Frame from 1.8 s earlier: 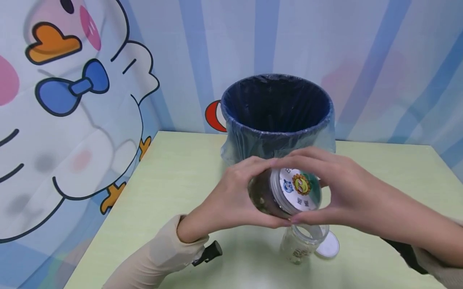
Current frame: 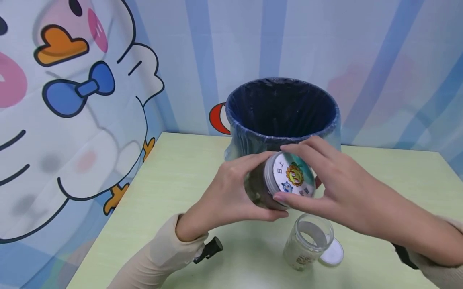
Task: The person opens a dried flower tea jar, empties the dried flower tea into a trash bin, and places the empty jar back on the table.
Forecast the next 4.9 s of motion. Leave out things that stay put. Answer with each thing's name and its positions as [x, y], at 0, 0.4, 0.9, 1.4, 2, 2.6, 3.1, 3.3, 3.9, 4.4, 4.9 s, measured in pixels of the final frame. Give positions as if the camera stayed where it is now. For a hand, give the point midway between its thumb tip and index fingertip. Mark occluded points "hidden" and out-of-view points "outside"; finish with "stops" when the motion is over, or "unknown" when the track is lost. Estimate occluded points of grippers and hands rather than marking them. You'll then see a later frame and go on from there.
round jar lid with sunflower label: [292, 177] [292, 175] [294, 181] [295, 178] [295, 181] [296, 179] [297, 183] [297, 180] [298, 183] [298, 180] [301, 185]
right hand: [275, 171] [275, 171] [279, 184] [272, 176] [277, 186] [273, 173] [279, 194] [274, 176] [279, 183] [275, 169] [278, 183]

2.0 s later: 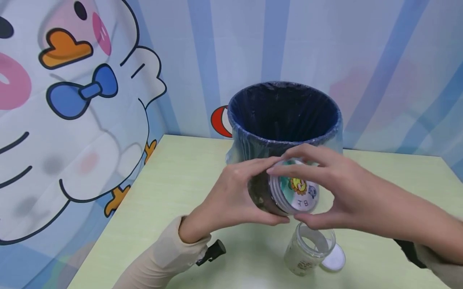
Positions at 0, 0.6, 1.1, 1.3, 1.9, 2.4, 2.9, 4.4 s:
round jar lid with sunflower label: [297, 185] [298, 184] [299, 188] [299, 185] [300, 187] [300, 185] [303, 190] [325, 187]
right hand: [279, 191] [275, 178] [281, 199] [275, 181] [281, 187] [277, 174] [280, 188] [300, 188]

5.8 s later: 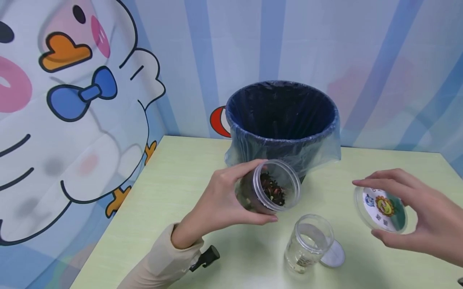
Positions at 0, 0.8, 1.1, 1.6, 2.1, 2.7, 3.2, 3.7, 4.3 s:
clear plastic flower tea jar: [268, 187] [267, 188] [266, 188] [263, 188] [261, 189] [260, 188] [261, 188] [260, 188] [256, 185]
round jar lid with sunflower label: [381, 208] [380, 246] [374, 258] [367, 270] [362, 272] stops
left hand: [269, 187] [267, 188] [266, 188] [263, 188] [262, 188] [261, 187] [261, 188] [261, 187] [256, 185]
right hand: [350, 204] [349, 238] [345, 247] [342, 257] [338, 259] [340, 260] [339, 260] stops

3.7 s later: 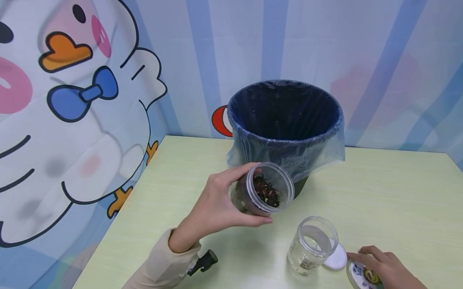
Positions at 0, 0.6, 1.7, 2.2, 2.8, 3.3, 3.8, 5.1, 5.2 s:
clear plastic flower tea jar: [263, 189] [259, 187] [252, 184] [249, 182] [247, 176] [244, 174] [244, 173] [244, 166] [244, 165]
left hand: [263, 189] [258, 187] [253, 183] [250, 181] [248, 175] [246, 173] [245, 171] unknown
right hand: [341, 263] [341, 265] [355, 221] [353, 202] [348, 181] [347, 166] [344, 141] [324, 102] [324, 102]

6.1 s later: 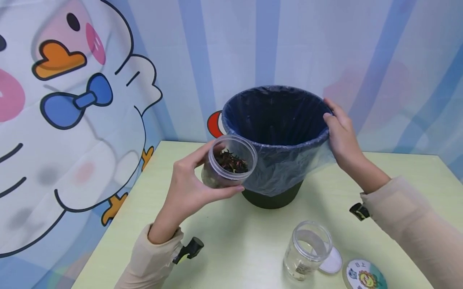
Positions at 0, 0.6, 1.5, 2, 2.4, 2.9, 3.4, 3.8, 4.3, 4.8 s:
clear plastic flower tea jar: [229, 162] [222, 146] [220, 120] [219, 108] [222, 99] [226, 94] [232, 91] [239, 92] [243, 93] [248, 95]
left hand: [233, 163] [224, 147] [223, 122] [223, 111] [226, 104] [229, 99] [235, 96] [241, 96] [245, 97] [251, 98]

